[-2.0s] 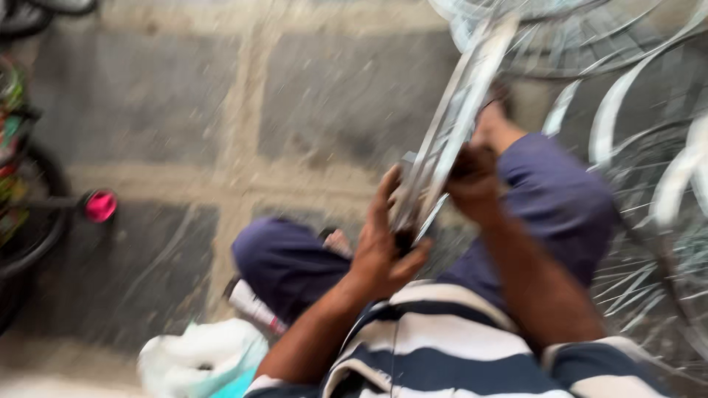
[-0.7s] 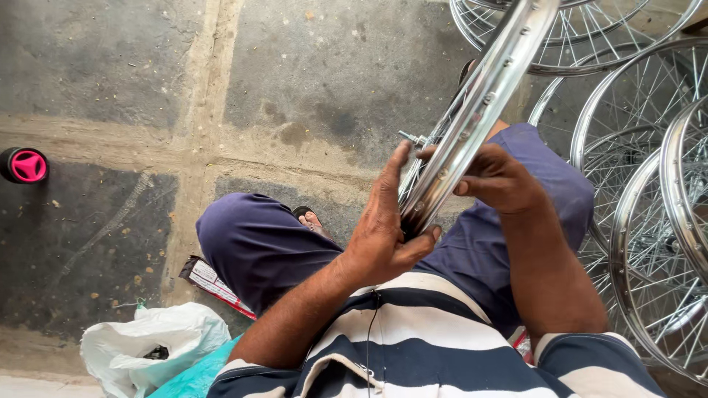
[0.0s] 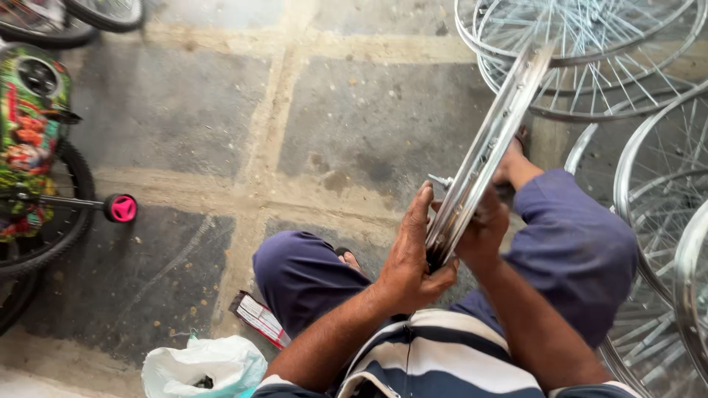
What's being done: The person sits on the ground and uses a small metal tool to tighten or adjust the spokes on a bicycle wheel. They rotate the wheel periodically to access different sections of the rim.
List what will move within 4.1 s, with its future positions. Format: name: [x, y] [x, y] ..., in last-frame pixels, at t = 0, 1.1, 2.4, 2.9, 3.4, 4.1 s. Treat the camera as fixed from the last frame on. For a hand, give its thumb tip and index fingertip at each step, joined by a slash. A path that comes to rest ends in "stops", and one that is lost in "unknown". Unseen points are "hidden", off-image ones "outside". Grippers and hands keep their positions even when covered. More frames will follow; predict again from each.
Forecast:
chrome spoked bicycle wheel: [485, 155] [487, 177] [481, 165] [477, 165] [479, 171] [471, 174]
left hand: [449, 266]/[421, 191] [452, 276]/[426, 195] [444, 268]/[414, 194] [436, 274]/[419, 199] [432, 277]/[417, 203] [475, 215]/[454, 124]
right hand: [455, 212]/[462, 191] [480, 232]/[482, 209] [444, 217]/[467, 218] [451, 218]/[461, 194] [436, 216]/[444, 189] [479, 217]/[463, 199]

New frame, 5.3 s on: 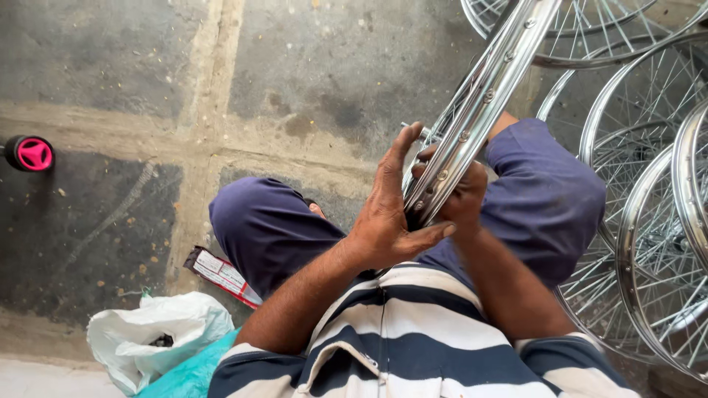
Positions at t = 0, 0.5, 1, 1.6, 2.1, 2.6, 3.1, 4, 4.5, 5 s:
chrome spoked bicycle wheel: [470, 116] [461, 118] [456, 125] [456, 140] [460, 129] [451, 127] [451, 103] [435, 111] [446, 109] [445, 100]
small metal spoke wrench: hidden [472, 169] [468, 160] [470, 175] [472, 188] [460, 185] [463, 135] [441, 156] [444, 161] [447, 164]
left hand: [449, 231]/[402, 132] [424, 183]/[434, 126] [432, 150]/[454, 143] [436, 178]/[453, 158] [427, 167]/[451, 166] [403, 145]/[414, 115] [422, 213]/[409, 130] [420, 222]/[379, 136] stops
right hand: [433, 168]/[434, 148] [440, 170]/[451, 154] [450, 183]/[452, 139] [448, 193]/[446, 164] [440, 198]/[439, 153] [435, 180]/[433, 164] [449, 146]/[445, 124] [416, 174]/[417, 137] [414, 151]/[424, 128] [419, 182]/[421, 150]

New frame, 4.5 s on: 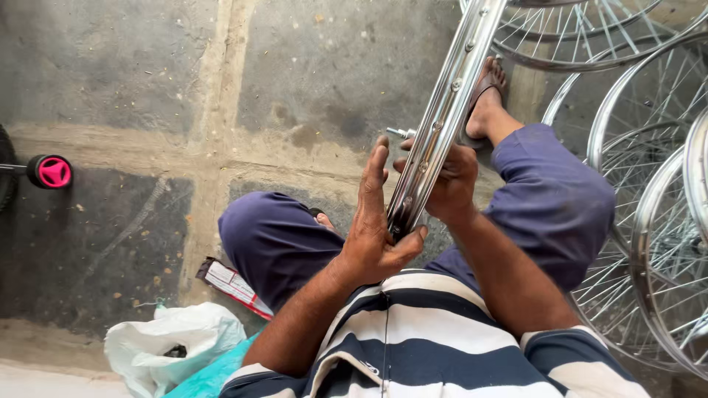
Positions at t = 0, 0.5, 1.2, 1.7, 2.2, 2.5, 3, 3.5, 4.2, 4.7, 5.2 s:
chrome spoked bicycle wheel: [442, 119] [440, 111] [450, 120] [445, 121] [446, 121] [451, 120] [450, 122] [448, 142] [468, 147] [466, 143] [460, 139]
small metal spoke wrench: [443, 170] [447, 174] [452, 176] hidden hidden hidden hidden [466, 199] hidden hidden [474, 196]
left hand: [419, 231]/[376, 153] [418, 236]/[379, 152] [423, 239]/[386, 154] [426, 238]/[393, 156] [426, 232]/[383, 151] [449, 206]/[398, 111] [426, 231]/[400, 154] [421, 171]/[438, 156] [437, 160]/[457, 157] [435, 161]/[456, 155] [425, 158]/[446, 156]
right hand: [414, 160]/[423, 138] [419, 192]/[420, 161] [416, 163]/[432, 135] [434, 196]/[436, 145] [429, 160]/[446, 118] [444, 181]/[449, 152] [446, 163]/[442, 151] [431, 203]/[435, 163] [446, 179]/[456, 153] [447, 181]/[463, 173] [437, 175]/[459, 172]

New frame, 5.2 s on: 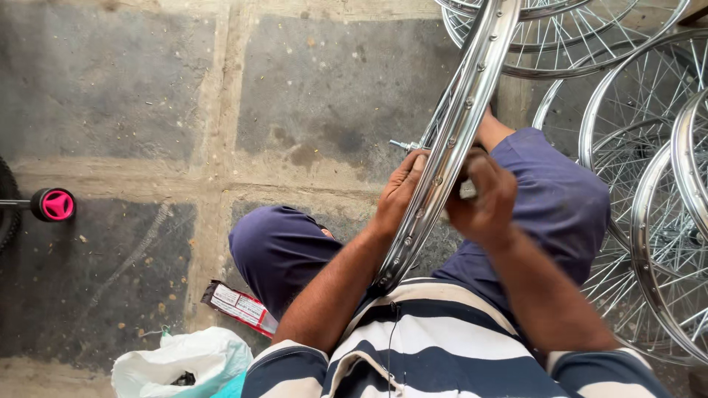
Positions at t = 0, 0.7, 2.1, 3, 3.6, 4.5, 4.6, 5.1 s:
chrome spoked bicycle wheel: [451, 138] [449, 139] [449, 143] [411, 154] [405, 137] [402, 148] [391, 139] [391, 152]
small metal spoke wrench: [467, 189] [460, 186] [481, 177] hidden hidden hidden hidden hidden
left hand: [420, 160]/[440, 158] [414, 179]/[435, 161] [427, 159]/[445, 145] [447, 63]/outside [410, 71]/[394, 29] [399, 70]/[375, 43] [396, 68]/[372, 37] [415, 71]/[388, 35]
right hand: [431, 172]/[452, 166] [421, 177]/[434, 151] [448, 168]/[447, 147] [396, 200]/[385, 191] [396, 154]/[389, 146] [381, 187]/[370, 157] [392, 195]/[379, 186] [404, 198]/[384, 167]

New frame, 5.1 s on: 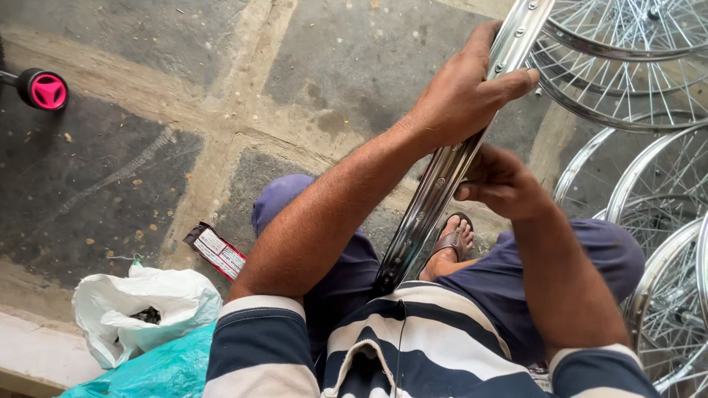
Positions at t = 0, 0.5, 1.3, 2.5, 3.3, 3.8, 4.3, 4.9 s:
chrome spoked bicycle wheel: [462, 149] [460, 154] [472, 152] [463, 157] [471, 143] [482, 148] [463, 165] [459, 142]
small metal spoke wrench: hidden hidden [475, 191] [461, 202] hidden hidden hidden [461, 205]
left hand: [528, 76]/[503, 29] [530, 77]/[503, 18] [523, 93]/[507, 65] [514, 99]/[515, 9] [508, 91]/[516, 12] [530, 97]/[551, 11] [535, 84]/[520, 18] [532, 61]/[519, 50]
right hand: [459, 198]/[446, 162] [458, 199]/[442, 170] [469, 193]/[475, 176] [447, 182]/[465, 182] [447, 178]/[450, 151] [460, 195]/[446, 170] [428, 186]/[437, 171] [434, 200]/[451, 189]

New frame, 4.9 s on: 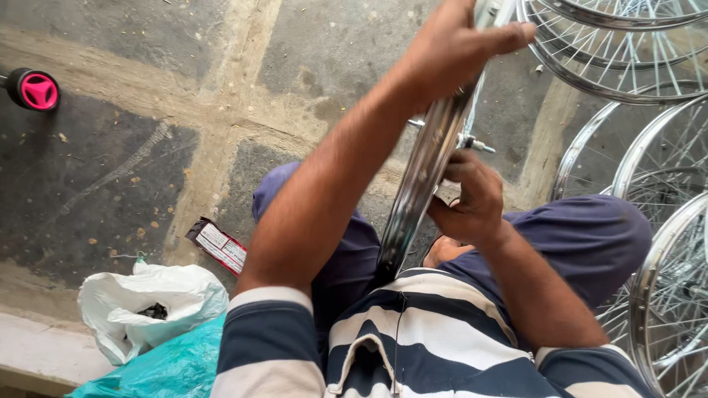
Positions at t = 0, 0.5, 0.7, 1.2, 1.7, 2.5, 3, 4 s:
chrome spoked bicycle wheel: [445, 127] [445, 131] [449, 134] [447, 139] [449, 136] [448, 143] [454, 142] [454, 151]
small metal spoke wrench: [448, 191] [458, 160] [450, 164] [454, 183] [456, 182] [459, 181] hidden hidden
left hand: [515, 43]/[503, 31] [488, 80]/outside [491, 76]/[473, 3] [517, 48]/outside [524, 57]/outside [524, 58]/outside [517, 65]/outside [524, 66]/[512, 0]
right hand: [421, 187]/[437, 176] [466, 179]/[467, 166] [450, 161]/[448, 150] [430, 177]/[449, 155] [427, 186]/[418, 155] [423, 173]/[434, 139] [419, 167]/[419, 150] [461, 175]/[443, 153]

